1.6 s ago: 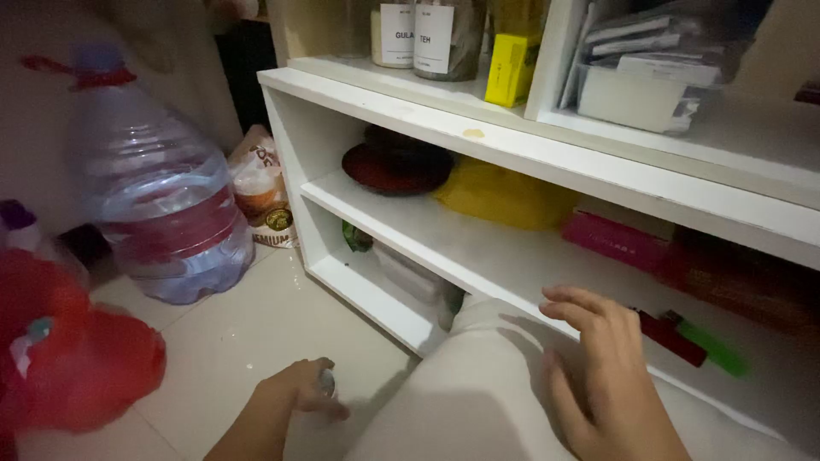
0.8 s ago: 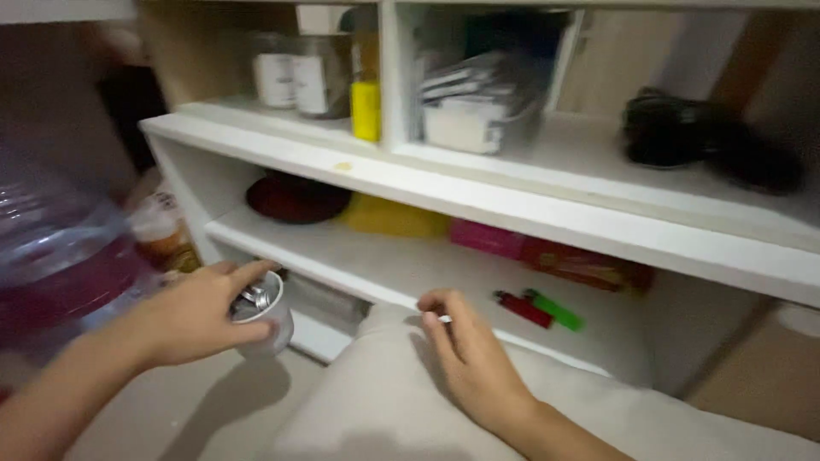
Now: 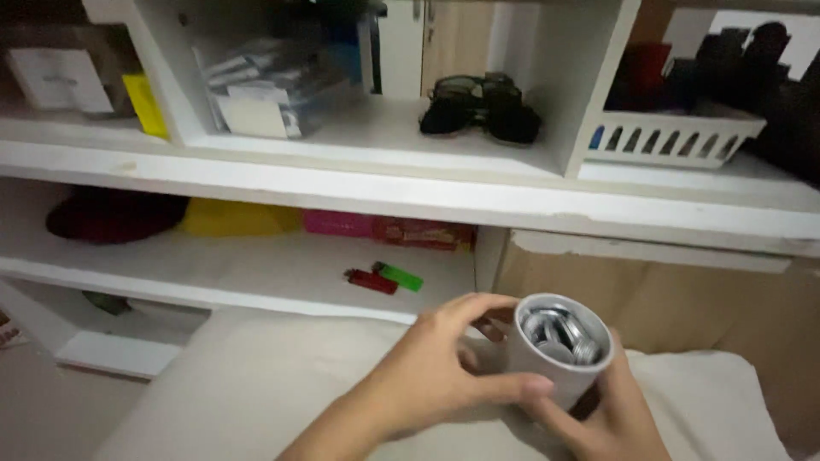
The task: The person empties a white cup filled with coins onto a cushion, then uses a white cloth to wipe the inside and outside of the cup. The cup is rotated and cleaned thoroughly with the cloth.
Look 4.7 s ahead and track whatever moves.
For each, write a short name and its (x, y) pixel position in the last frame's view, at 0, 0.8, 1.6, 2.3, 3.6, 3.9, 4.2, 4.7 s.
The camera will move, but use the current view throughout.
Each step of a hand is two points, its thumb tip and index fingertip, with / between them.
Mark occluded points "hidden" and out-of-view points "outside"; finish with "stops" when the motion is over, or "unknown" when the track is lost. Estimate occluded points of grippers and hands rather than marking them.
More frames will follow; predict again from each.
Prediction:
white cup: (559, 352) (583, 382) (580, 383) (581, 385) (592, 393) (596, 378) (599, 373) (592, 373)
pile of silver coins: (561, 334) (584, 361) (582, 362) (583, 363) (595, 371) (599, 356) (602, 350) (595, 350)
left hand: (545, 386)/(530, 313) outside outside outside (442, 419)/(424, 416) outside/(468, 460) outside (502, 428)/(481, 427)
right hand: (528, 389)/(560, 319) (545, 422)/(582, 346) (542, 423)/(576, 346) (544, 422)/(580, 347) (554, 427)/(590, 359) (559, 410)/(592, 345) (560, 402)/(597, 342) (553, 405)/(588, 342)

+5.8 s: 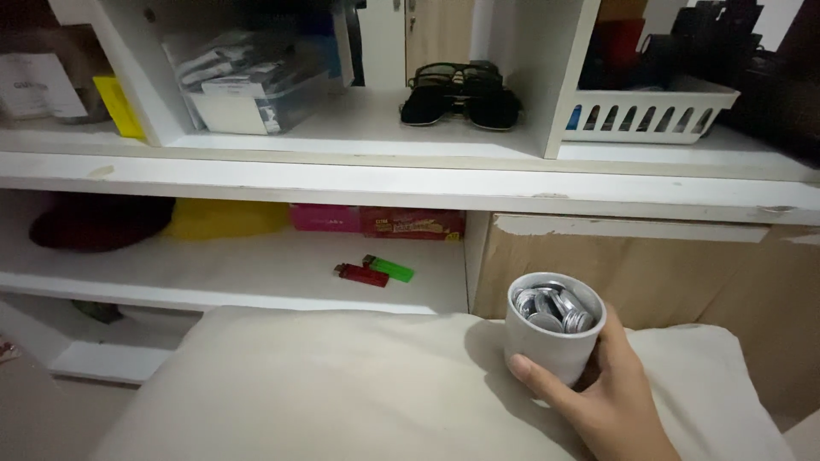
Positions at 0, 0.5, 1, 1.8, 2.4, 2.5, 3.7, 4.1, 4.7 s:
white cup: (552, 328) (545, 328) (542, 340) (531, 369) (513, 379) (510, 378) (497, 393) (516, 398) (552, 369)
pile of silver coins: (553, 307) (546, 309) (537, 321) (504, 362) (451, 439) (444, 444) outside (439, 460) outside
right hand: (516, 361)/(548, 292) (511, 366)/(542, 294) (510, 378)/(537, 302) (516, 409)/(526, 329) (526, 348)/(504, 325) (529, 346)/(504, 309) (494, 432)/(492, 339) (522, 419)/(506, 335) (581, 371)/(533, 307)

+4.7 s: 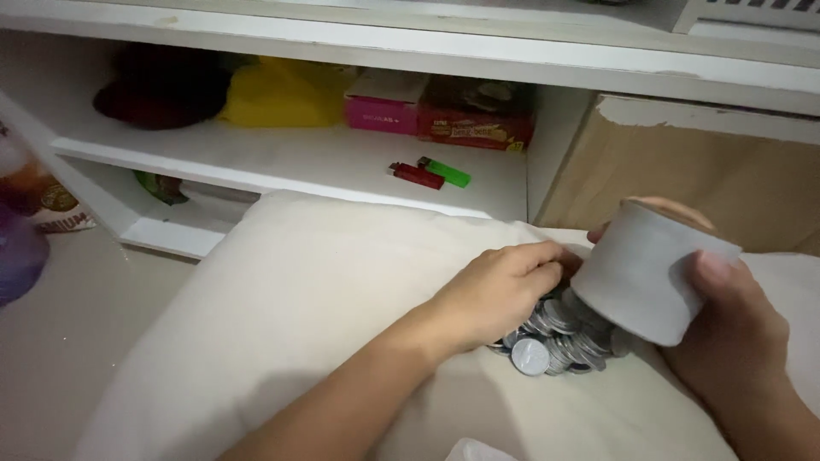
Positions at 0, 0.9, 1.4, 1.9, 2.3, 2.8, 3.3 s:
white cup: (653, 271) (681, 254) (683, 253) (664, 246) (689, 236) (679, 233) (674, 233)
left hand: (552, 270)/(579, 272) (583, 276)/(577, 294) (533, 214)/(578, 254) (547, 239)/(576, 259) (540, 231)/(583, 241) (568, 253)/(605, 305) (552, 228)/(594, 244)
right hand: (704, 269)/(633, 208) (750, 226)/(656, 203) (746, 226)/(662, 204) (726, 226)/(651, 200) (717, 205)/(675, 213) (724, 190)/(669, 210) (725, 189)/(672, 210)

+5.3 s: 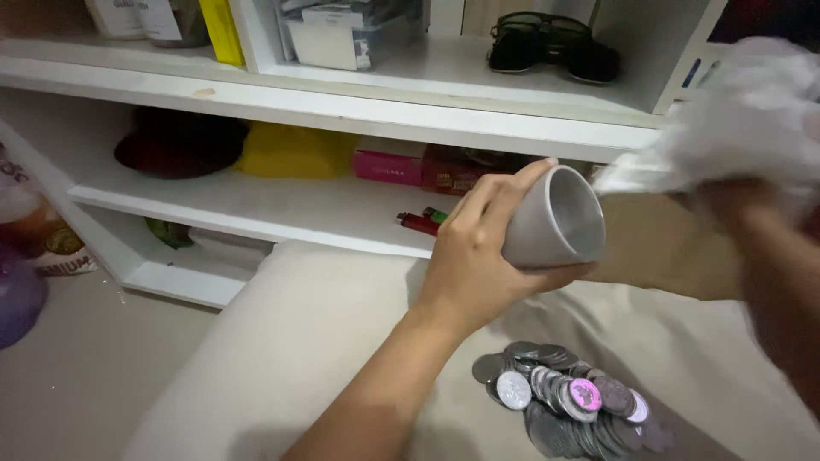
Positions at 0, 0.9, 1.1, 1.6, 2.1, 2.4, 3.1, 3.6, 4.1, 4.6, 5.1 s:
white cup: (555, 220) (533, 224) (533, 222) (544, 224) (555, 213) (573, 168) (540, 179) (510, 181) (531, 193) (524, 177) (564, 171)
white cloth: (730, 125) hidden hidden hidden hidden (644, 166) (602, 166) (582, 177) (566, 225) (582, 183) (648, 142)
left hand: (589, 270)/(550, 165) (545, 267)/(561, 174) (530, 259)/(558, 170) (537, 266)/(576, 171) (549, 244)/(590, 163) (571, 190)/(528, 112) (520, 163)/(514, 132) (459, 149)/(498, 153) (480, 154)/(516, 158) (481, 139)/(506, 129) (536, 135)/(529, 115)
right hand: (713, 172)/(753, 114) (594, 271)/(536, 262) (550, 257)/(513, 264) (582, 292)/(518, 266) (534, 214)/(508, 255) (575, 188)/(550, 196) (548, 191)/(516, 209) (600, 214)/(573, 220) (573, 222)/(552, 227) (576, 193)/(512, 198) (583, 178)/(527, 160)

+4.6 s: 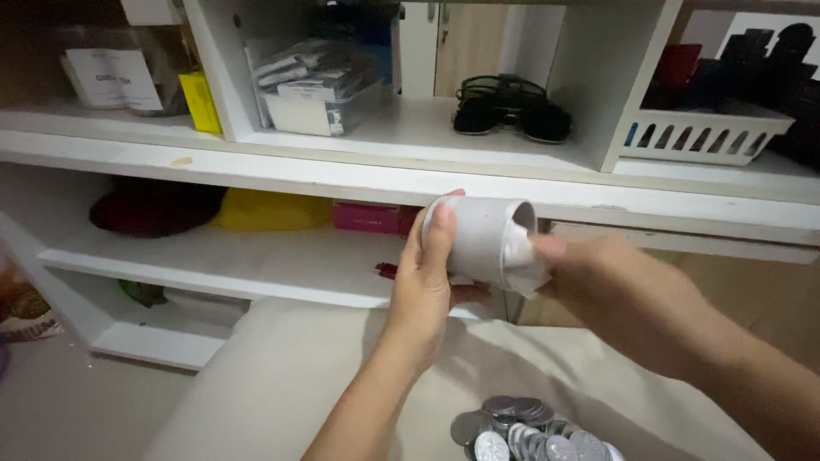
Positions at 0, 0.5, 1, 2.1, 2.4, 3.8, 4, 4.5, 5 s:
white cup: (482, 241) (514, 237) (532, 238) (499, 239) (504, 244) (503, 260) (509, 262) (496, 265) (489, 254)
white cloth: (523, 259) (571, 228) hidden hidden (562, 272) (544, 312) (551, 293) (570, 246) (588, 198)
left hand: (439, 210)/(464, 195) (482, 215)/(483, 185) (516, 259)/(486, 171) (491, 212)/(489, 196) (494, 217)/(495, 200) (497, 224)/(498, 214) (504, 231)/(503, 216) (485, 226)/(492, 232) (447, 218)/(478, 234)
right hand: (526, 258)/(471, 260) (530, 245)/(484, 224) (574, 222)/(526, 238) (496, 331)/(488, 303) (526, 315)/(499, 300) (541, 304)/(521, 311) (518, 276)/(516, 313) (528, 307)/(507, 320) (593, 227)/(598, 190)

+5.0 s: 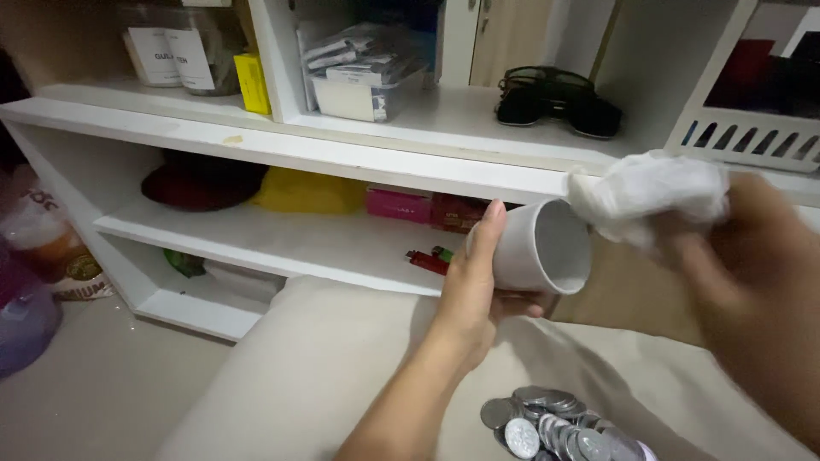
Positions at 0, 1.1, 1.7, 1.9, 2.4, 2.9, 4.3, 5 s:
white cup: (536, 247) (584, 272) (539, 270) (530, 259) (525, 264) (534, 256) (541, 255) (529, 267)
white cloth: (651, 195) hidden hidden (599, 260) hidden hidden (615, 227) (578, 302)
left hand: (496, 208)/(523, 227) (608, 302)/(578, 206) (528, 235)/(535, 234) (510, 220)/(541, 256) (517, 227)/(525, 231) (548, 244)/(523, 215) (504, 212)/(548, 238) (540, 238)/(518, 226)
right hand: (654, 225)/(662, 186) (606, 228)/(546, 261) (544, 346)/(506, 292) (591, 298)/(551, 287) (592, 307)/(565, 324) (630, 299)/(506, 284) (644, 272)/(614, 264) (583, 307)/(557, 318)

